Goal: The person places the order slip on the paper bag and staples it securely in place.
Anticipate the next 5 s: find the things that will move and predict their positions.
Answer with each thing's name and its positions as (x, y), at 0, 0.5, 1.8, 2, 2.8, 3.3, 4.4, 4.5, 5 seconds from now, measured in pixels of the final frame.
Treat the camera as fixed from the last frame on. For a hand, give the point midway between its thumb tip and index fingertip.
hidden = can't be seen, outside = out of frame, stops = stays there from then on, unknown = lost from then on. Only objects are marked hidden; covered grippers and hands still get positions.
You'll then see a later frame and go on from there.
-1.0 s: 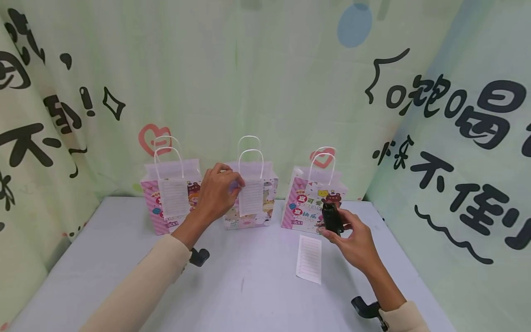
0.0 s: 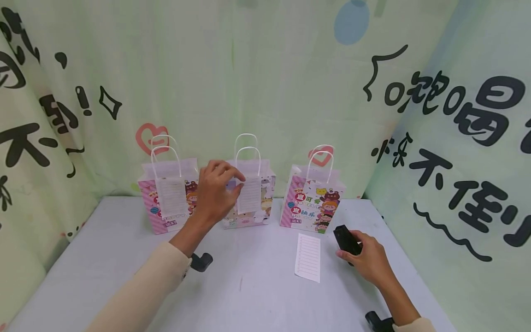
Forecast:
black stapler: (348, 242) (348, 251) (350, 261) stops
white paper order slip: (308, 257) (308, 257) (308, 257) (308, 257) (309, 257) (311, 251) (317, 216) (317, 213) (315, 206)
left hand: (252, 181) (276, 187) (309, 190) (311, 189) stops
right hand: (347, 239) (348, 251) (326, 247) (321, 249) (316, 250) (322, 245) (328, 213) (329, 210) (327, 203)

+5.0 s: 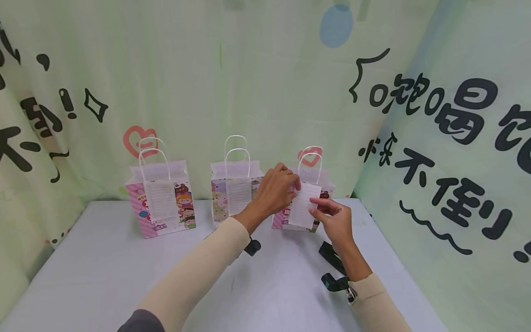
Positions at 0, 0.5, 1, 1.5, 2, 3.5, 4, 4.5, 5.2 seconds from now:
black stapler: (334, 258) (334, 258) (334, 258) (334, 258) (334, 258) (335, 254) (333, 245) (332, 235) (332, 212)
right hand: (317, 202) (317, 201) (318, 202) (331, 209) (339, 229) (334, 256) (332, 246) (332, 233) (329, 213)

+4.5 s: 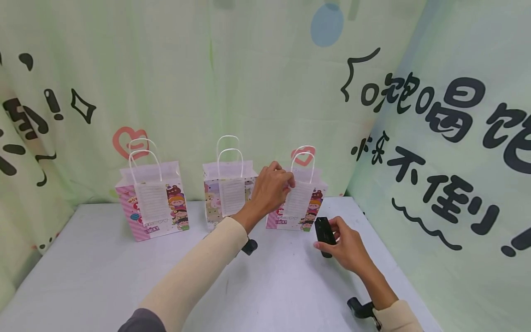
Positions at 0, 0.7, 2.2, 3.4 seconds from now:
black stapler: (325, 236) (324, 214) (311, 177) (307, 177)
right hand: (326, 232) (323, 212) (312, 178) (307, 178)

